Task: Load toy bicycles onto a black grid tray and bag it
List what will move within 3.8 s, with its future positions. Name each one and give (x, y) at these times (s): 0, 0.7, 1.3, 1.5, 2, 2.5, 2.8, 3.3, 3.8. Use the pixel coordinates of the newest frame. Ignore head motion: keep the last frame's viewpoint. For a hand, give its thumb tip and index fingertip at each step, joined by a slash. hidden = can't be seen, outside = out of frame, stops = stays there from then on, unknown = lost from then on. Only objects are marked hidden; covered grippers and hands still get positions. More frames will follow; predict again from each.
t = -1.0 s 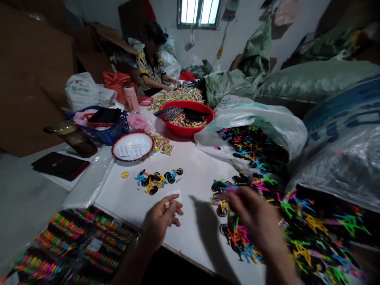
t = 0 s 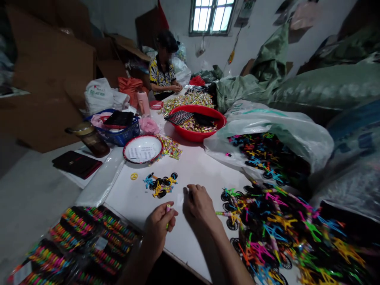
blue toy bicycle with yellow handlebars: (186, 197) (188, 218) (188, 223) (191, 225) (203, 222) hidden hidden hidden hidden
yellow toy bicycle with blue handlebars: (170, 180) (170, 180) (170, 180) (170, 180) (170, 180) (168, 180) (187, 182) (191, 184) (191, 184)
yellow toy bicycle: (159, 191) (159, 191) (159, 191) (159, 191) (159, 191) (159, 191) (159, 191) (153, 185) hidden
bunch of small candy tubes: (168, 211) (178, 217) hidden hidden hidden hidden hidden hidden hidden
left hand: (176, 208)/(173, 205) (185, 220)/(182, 207) (184, 220)/(188, 221) (186, 227)/(188, 225) (188, 228)/(187, 217) (163, 192)/(166, 187) (158, 197)/(161, 188) (151, 196)/(154, 190) (154, 181)/(160, 179)
right hand: (191, 198)/(186, 189) (190, 218)/(191, 218) (191, 215)/(195, 223) (191, 219)/(195, 226) (215, 224)/(214, 228) (174, 183)/(172, 180) (190, 184)/(185, 181) (162, 185)/(160, 184) (169, 206)/(165, 207)

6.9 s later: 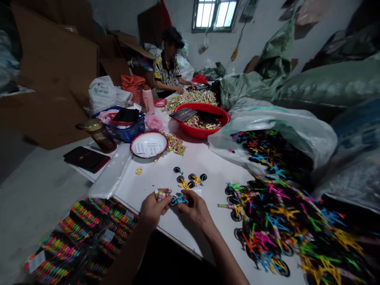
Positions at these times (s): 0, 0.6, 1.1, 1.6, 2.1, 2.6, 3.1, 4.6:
yellow toy bicycle with blue handlebars: (198, 179) (198, 179) (198, 179) (198, 179) (202, 177) (190, 186) (194, 205) (203, 215)
blue toy bicycle: (179, 199) (181, 208) (190, 210) (232, 193) hidden hidden hidden hidden
bunch of small candy tubes: (162, 194) (166, 209) (173, 211) (172, 206) (171, 202) (179, 194) (179, 206) (189, 222)
left hand: (173, 195)/(170, 192) (179, 210)/(178, 209) (186, 214)/(183, 213) unknown
right hand: (179, 205)/(178, 195) (185, 202)/(185, 210) (192, 205)/(194, 214) (239, 202)/(237, 207) (205, 181)/(201, 179) (202, 190)/(200, 181) (198, 200)/(199, 209) (214, 211)/(212, 220)

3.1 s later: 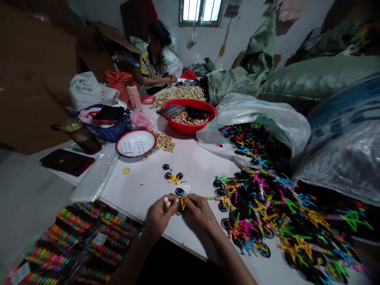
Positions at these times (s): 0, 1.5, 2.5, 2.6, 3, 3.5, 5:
yellow toy bicycle with blue handlebars: (182, 200) (189, 209) hidden hidden hidden hidden hidden
yellow toy bicycle: (174, 178) (174, 178) (176, 192) (174, 190) (187, 193) (184, 208) hidden
bunch of small candy tubes: (167, 203) (176, 217) (167, 196) (164, 192) (172, 200) (177, 210) (155, 170)
left hand: (177, 202)/(177, 199) (174, 216)/(180, 209) (175, 196)/(174, 191) (174, 197)/(170, 190) (179, 205)/(178, 196) (176, 212)/(181, 206) (158, 169)/(159, 169)
right hand: (185, 195)/(186, 204) (199, 204)/(198, 213) (177, 193)/(169, 188) (180, 192)/(173, 181) (187, 192)/(187, 200) (185, 201)/(187, 209) (175, 147)/(171, 144)

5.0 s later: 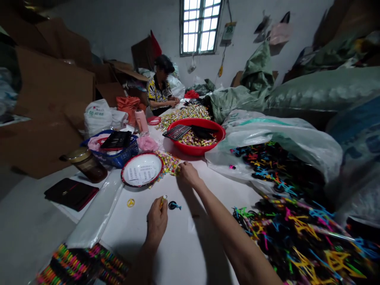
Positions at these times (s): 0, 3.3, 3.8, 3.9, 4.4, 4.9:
yellow toy bicycle with blue fork: hidden hidden hidden hidden (193, 212) (192, 248)
bunch of small candy tubes: (163, 202) (193, 235) (192, 239) (192, 237) (169, 216) (169, 236)
left hand: (166, 201)/(167, 200) (200, 235)/(194, 225) (201, 237)/(200, 226) (201, 235)/(198, 228) (179, 216)/(177, 215) unknown
right hand: (184, 172)/(179, 169) (208, 165)/(210, 166) (209, 185)/(208, 182) (209, 187)/(206, 182) (197, 207)/(197, 210) (194, 247)/(198, 256)

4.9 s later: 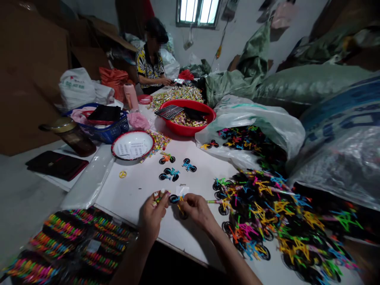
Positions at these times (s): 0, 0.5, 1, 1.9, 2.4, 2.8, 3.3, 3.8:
yellow toy bicycle with blue fork: (179, 204) (178, 211) (187, 212) hidden hidden hidden hidden hidden
blue toy bicycle: (189, 165) (189, 165) (189, 165) (190, 198) (194, 216) (191, 210) (191, 217) (186, 214)
bunch of small candy tubes: (160, 196) (160, 212) (169, 216) (173, 206) (173, 217) (174, 218) (175, 219) (172, 216)
right hand: (181, 203)/(184, 210) (179, 204)/(183, 212) (196, 207)/(198, 216) (194, 196)/(193, 199) (193, 214)/(197, 219) (194, 208)/(196, 214) (191, 210)/(195, 219) (188, 210)/(190, 219)

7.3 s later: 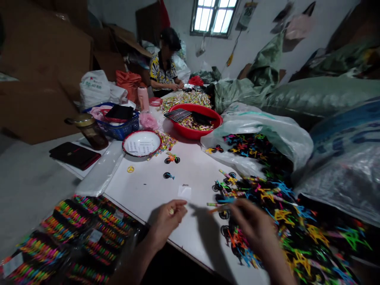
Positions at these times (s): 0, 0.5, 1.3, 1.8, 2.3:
orange toy bicycle with green handlebars: (172, 159) (169, 155) (179, 202) (190, 205) (184, 211)
bunch of small candy tubes: (172, 211) (159, 192) (174, 200) hidden hidden
left hand: (182, 207)/(181, 203) (164, 192)/(162, 188) (178, 205)/(177, 199) (183, 208)/(184, 206) (185, 211)/(185, 212)
right hand: (230, 207)/(230, 210) (170, 159)/(168, 159) (183, 201)/(182, 204) (192, 201)/(194, 208) (185, 205)/(188, 214)

